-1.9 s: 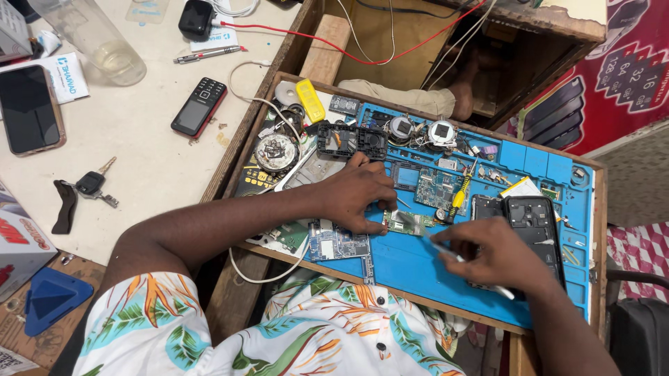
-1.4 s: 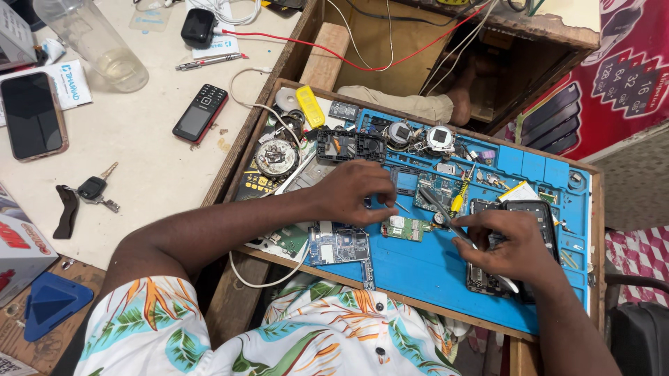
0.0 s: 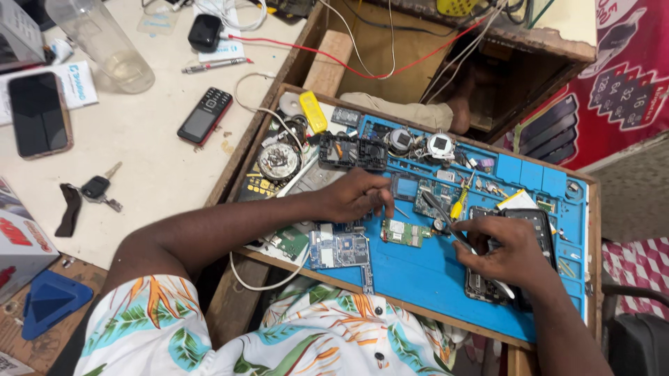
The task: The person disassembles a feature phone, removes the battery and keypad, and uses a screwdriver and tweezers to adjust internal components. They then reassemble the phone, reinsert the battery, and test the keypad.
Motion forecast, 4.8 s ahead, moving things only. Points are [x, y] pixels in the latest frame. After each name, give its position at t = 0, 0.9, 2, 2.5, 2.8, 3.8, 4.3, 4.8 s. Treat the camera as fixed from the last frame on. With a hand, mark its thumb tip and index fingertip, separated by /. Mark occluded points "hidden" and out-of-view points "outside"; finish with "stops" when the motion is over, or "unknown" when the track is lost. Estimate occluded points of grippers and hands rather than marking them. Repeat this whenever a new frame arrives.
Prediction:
grey and white toothbrush: [465, 241] [465, 241] [465, 239] [465, 235] [464, 236] [457, 233] [435, 237] [433, 234]
left hand: [388, 196]/[384, 207] [382, 188]/[382, 206] [381, 204]/[405, 200] [384, 208]/[403, 195] [366, 195]/[380, 200] [386, 255]/[389, 222] [385, 253]/[383, 227] [385, 253]/[383, 227]
right hand: [457, 247]/[457, 228] [457, 245]/[456, 226] [457, 243]/[456, 224] [457, 242]/[459, 223] [454, 242]/[454, 222] [467, 252]/[456, 231] [455, 255]/[432, 236] [449, 253]/[426, 236]

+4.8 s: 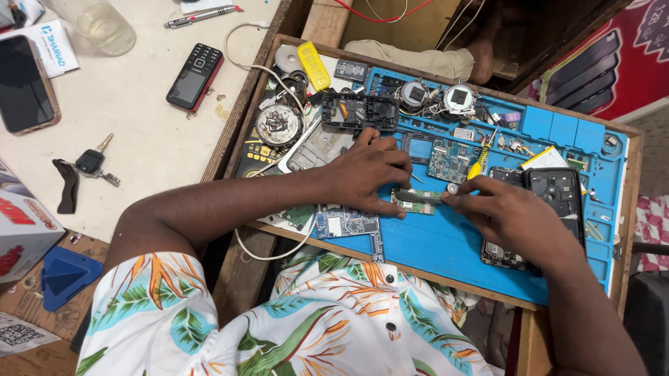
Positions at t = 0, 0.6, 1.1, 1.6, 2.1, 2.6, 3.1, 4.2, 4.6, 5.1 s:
grey and white toothbrush: [452, 200] [470, 210] [468, 211] [472, 216] [479, 208] [474, 205] [475, 203] [473, 214] stops
right hand: [468, 219]/[443, 201] [486, 229]/[459, 204] [492, 229]/[464, 208] [491, 229]/[465, 208] [489, 223]/[469, 203] [486, 223]/[463, 201] [489, 224]/[467, 200] [486, 230]/[465, 210] [487, 226]/[466, 207] [480, 228]/[461, 207]

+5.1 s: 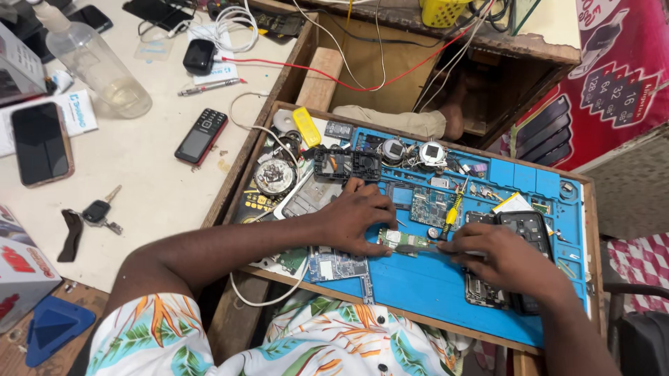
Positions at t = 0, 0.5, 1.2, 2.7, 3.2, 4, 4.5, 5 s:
grey and white toothbrush: [450, 251] [459, 259] [462, 227] [462, 223] [426, 247] [416, 244] [416, 237] [410, 245]
left hand: [386, 258]/[391, 232] [388, 256]/[393, 230] [370, 252]/[378, 244] [391, 261]/[410, 236] [382, 256]/[401, 220] stops
right hand: [460, 265]/[441, 247] [468, 271]/[455, 255] [468, 242]/[460, 222] [467, 235]/[462, 215] [446, 260]/[426, 245] [437, 262]/[415, 242] [441, 257]/[413, 234] [437, 264]/[410, 240]

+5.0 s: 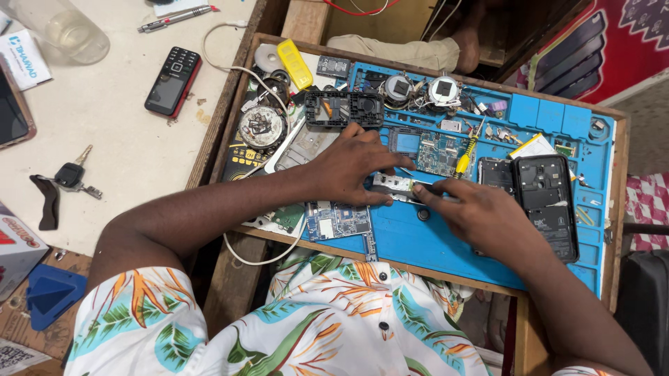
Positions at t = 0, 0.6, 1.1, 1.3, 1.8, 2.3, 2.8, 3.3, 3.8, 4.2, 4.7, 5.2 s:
grey and white toothbrush: [418, 195] [427, 185] [420, 194] [420, 192] [443, 191] [465, 171] [469, 173] [475, 171] [464, 207] [431, 213] [434, 154] [434, 154]
feature phone circuit board with screen: [401, 188] [403, 190] [402, 187] [402, 186] [405, 191] [399, 185] [402, 183] [408, 191] [395, 147] [360, 97] [341, 81] [364, 118]
black feature phone housing: [344, 110] [344, 110] [344, 110] [344, 110] [344, 110] [344, 110] [344, 110] [344, 110] [344, 110] [344, 110] [338, 110] [375, 144]
left hand: [386, 206]/[410, 165] [385, 204]/[412, 164] [388, 202]/[414, 163] [387, 202]/[414, 162] [387, 203]/[414, 163] [384, 204]/[403, 164] [404, 197]/[404, 169] [409, 204]/[411, 185] [395, 151]/[398, 120] [361, 92]/[365, 64] [345, 81]/[348, 35] [367, 124]/[382, 70]
right hand: [447, 215]/[419, 189] [453, 213]/[421, 184] [449, 215]/[418, 187] [451, 215]/[418, 186] [449, 204]/[425, 186] [473, 179]/[471, 164] [477, 182]/[479, 167] [485, 178]/[490, 164] [473, 220]/[468, 203] [432, 227]/[432, 205] [376, 132]/[371, 89] [425, 175]/[417, 125]

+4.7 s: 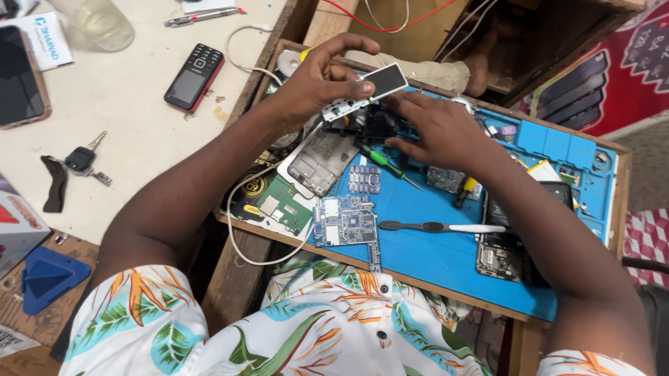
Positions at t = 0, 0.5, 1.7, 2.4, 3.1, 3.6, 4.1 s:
feature phone circuit board with screen: [365, 92] [387, 130] [404, 204] [418, 205] [416, 209] [416, 198] [414, 200]
black feature phone housing: [374, 121] [412, 158] [412, 221] [416, 222] [422, 222] stops
left hand: [370, 92]/[375, 48] [391, 137]/[408, 85] [409, 213]/[431, 175] [390, 225]/[422, 186] [397, 229]/[412, 197] [402, 222]/[413, 187] [398, 223]/[409, 190]
right hand: [392, 144]/[390, 102] [440, 191]/[436, 141] [438, 232]/[449, 175] [439, 227]/[442, 188] [429, 231]/[430, 200] [449, 230]/[467, 154] [450, 217]/[457, 159]

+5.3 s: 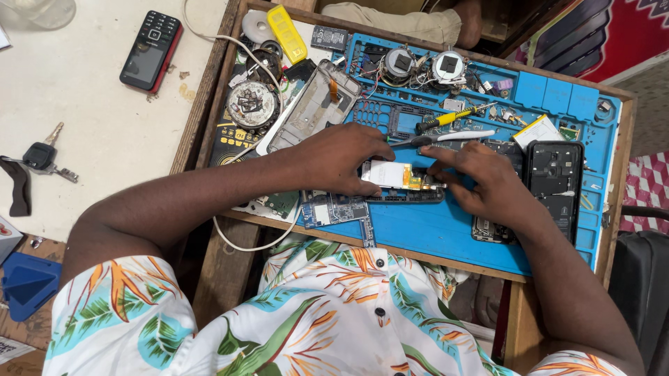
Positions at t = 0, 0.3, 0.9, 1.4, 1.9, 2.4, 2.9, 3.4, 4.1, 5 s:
feature phone circuit board with screen: [397, 175] [395, 176] [397, 178] [397, 179] [398, 177] [395, 173] [396, 176] [400, 178] [401, 183] [406, 189]
left hand: [374, 195]/[389, 161] [372, 195]/[386, 163] [374, 197]/[385, 166] [374, 198]/[384, 168] [378, 198]/[383, 170] [382, 194]/[385, 164] [383, 196]/[383, 167] [386, 199]/[387, 169] [384, 204]/[388, 172] [388, 211]/[395, 180]
right hand: [453, 185]/[425, 148] [461, 185]/[427, 148] [469, 191]/[426, 159] [475, 187]/[432, 156] [473, 191]/[436, 159] [471, 188]/[462, 176] [443, 223]/[435, 187] [454, 225]/[439, 185] [481, 222]/[467, 202] [461, 207]/[455, 184]

